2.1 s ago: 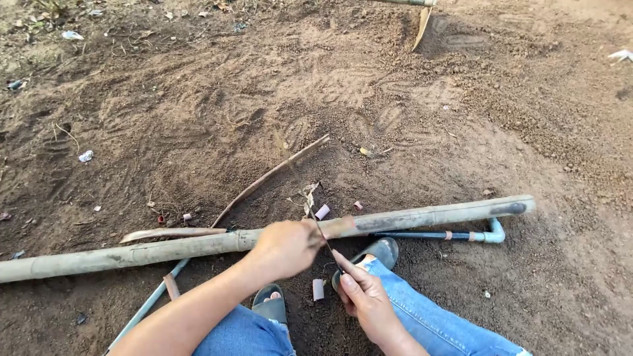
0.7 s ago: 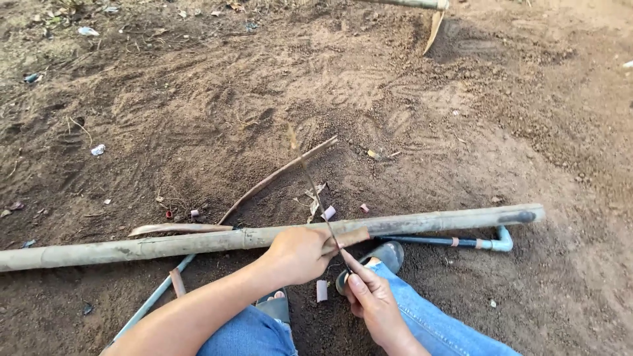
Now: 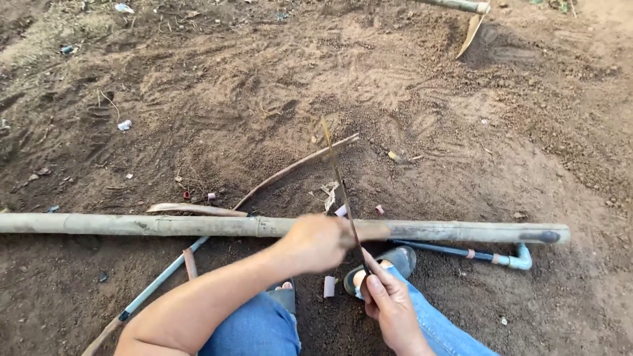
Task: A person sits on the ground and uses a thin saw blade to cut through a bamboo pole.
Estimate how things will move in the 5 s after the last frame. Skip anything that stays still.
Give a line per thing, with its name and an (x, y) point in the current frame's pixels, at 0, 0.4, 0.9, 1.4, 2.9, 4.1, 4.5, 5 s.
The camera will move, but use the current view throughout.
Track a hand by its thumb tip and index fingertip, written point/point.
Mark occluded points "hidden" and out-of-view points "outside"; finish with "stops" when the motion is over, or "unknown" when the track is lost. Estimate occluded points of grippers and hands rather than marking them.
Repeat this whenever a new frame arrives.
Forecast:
short pinkish-tan pipe piece: (360, 232) (355, 220) (356, 224) (362, 236) (361, 227) (366, 239) (365, 240) (366, 234)
left hand: (332, 247)/(341, 242) (335, 232)/(327, 233) (343, 236)/(335, 239) (341, 246)/(347, 239) (349, 240)/(343, 237) (352, 252)/(339, 250) (352, 252)/(339, 249) (354, 244)/(344, 241)

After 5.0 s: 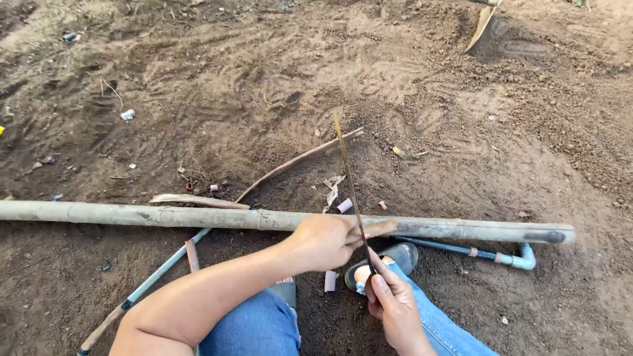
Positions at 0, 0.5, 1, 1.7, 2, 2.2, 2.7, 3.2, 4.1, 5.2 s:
short pinkish-tan pipe piece: (369, 231) (364, 220) (364, 228) (363, 230) (368, 237) (359, 218) (366, 233) (366, 234) (369, 238) (367, 228)
left hand: (356, 241)/(346, 238) (351, 235)/(343, 234) (352, 239)/(346, 239) (348, 239)/(344, 235) (350, 248)/(343, 242) (343, 229)/(332, 227) (346, 242)/(352, 233) (349, 243)/(343, 234) (350, 248)/(338, 243) (353, 240)/(347, 238)

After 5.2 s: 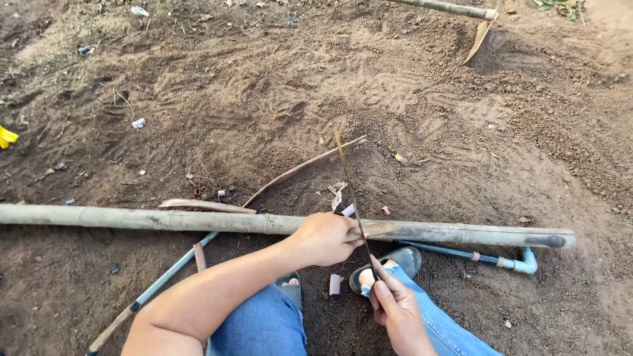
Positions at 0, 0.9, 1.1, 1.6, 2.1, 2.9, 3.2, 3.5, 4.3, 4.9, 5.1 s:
thin rusty saw blade: (356, 208) (378, 225) (373, 216) (366, 216) (366, 200) (356, 198) (354, 195) (357, 189) (353, 197) (355, 198) (359, 195)
short pinkish-tan pipe piece: (370, 230) (388, 237) (378, 221) (367, 215) (370, 208) (366, 224) (366, 226) (369, 224) (361, 212) (361, 211) (366, 229)
left hand: (356, 242)/(350, 240) (366, 254)/(360, 248) (364, 237)/(352, 239) (354, 233)/(341, 228) (359, 227)/(373, 213) (355, 238)/(352, 225) (355, 239)/(363, 231) (358, 236)/(364, 232) (348, 228)/(336, 228) (347, 227)/(335, 226) (357, 241)/(354, 237)
right hand: (377, 283)/(370, 259) (390, 277)/(384, 249) (392, 294)/(385, 268) (391, 295)/(389, 251) (387, 275)/(387, 234) (378, 266)/(374, 232) (374, 260)/(371, 225) (375, 258)/(374, 222) (372, 266)/(372, 230) (371, 263)/(370, 228) (372, 259)/(373, 224)

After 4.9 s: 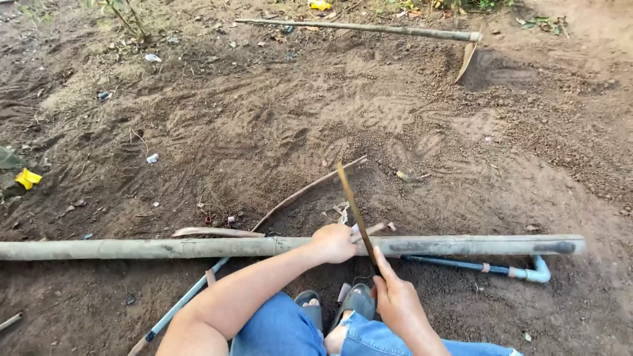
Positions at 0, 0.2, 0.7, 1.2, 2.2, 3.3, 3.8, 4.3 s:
short pinkish-tan pipe piece: (366, 232) (372, 250) (377, 252) (375, 252) (370, 249) (376, 260) (366, 240) (372, 254)
left hand: (353, 249)/(342, 249) (363, 262)/(361, 259) (367, 266)/(362, 260) (369, 266)/(373, 261) (361, 261)/(368, 250) (365, 273)/(358, 268) (353, 252)/(350, 249) (359, 267)/(355, 265)
right hand: (378, 284)/(375, 249) (379, 280)/(378, 245) (382, 280)/(378, 245) (384, 287)/(381, 252) (379, 293)/(378, 257) (380, 294)/(378, 256) (380, 300)/(378, 263) (378, 294)/(376, 256)

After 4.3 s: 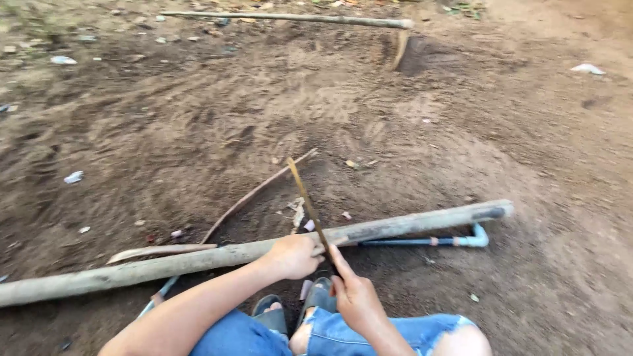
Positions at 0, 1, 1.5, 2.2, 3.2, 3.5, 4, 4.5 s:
thin rusty saw blade: (314, 215) (315, 220) (314, 218) (311, 219) (306, 223) (314, 217) (313, 220) (310, 237)
short pinkish-tan pipe piece: (328, 245) (321, 230) (319, 229) (316, 226) (308, 224) (327, 247) (324, 238) (318, 240)
left hand: (317, 260)/(314, 258) (310, 243)/(300, 247) (309, 241)/(299, 244) (305, 241)/(295, 243) (301, 238)/(291, 240) (314, 258)/(314, 255) (312, 253)/(303, 246) (317, 259)/(309, 260)
right hand: (337, 283)/(332, 246) (337, 288)/(333, 252) (338, 288)/(334, 253) (337, 290)/(333, 255) (337, 294)/(332, 258) (337, 286)/(334, 252) (341, 300)/(338, 261) (342, 294)/(339, 265)

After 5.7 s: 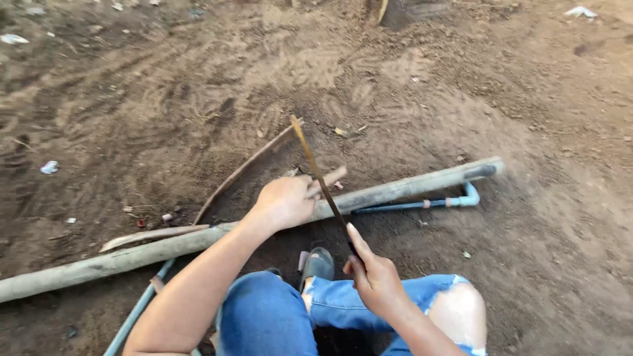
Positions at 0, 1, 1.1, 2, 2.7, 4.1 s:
thin rusty saw blade: (322, 185) (295, 188) (297, 179) (293, 186) (292, 186) (293, 228)
short pinkish-tan pipe piece: (324, 182) (300, 189) (315, 202) (294, 181) (297, 185) (270, 218)
left hand: (314, 196)/(324, 185) (291, 211)/(317, 177) (306, 221)/(294, 223) (294, 202)/(285, 201) (300, 202)/(282, 212) (264, 232)/(262, 226)
right hand: (354, 263)/(349, 227) (336, 257)/(327, 223) (336, 252)/(328, 217) (334, 253)/(326, 224) (331, 261)/(325, 225) (332, 263)/(324, 243)

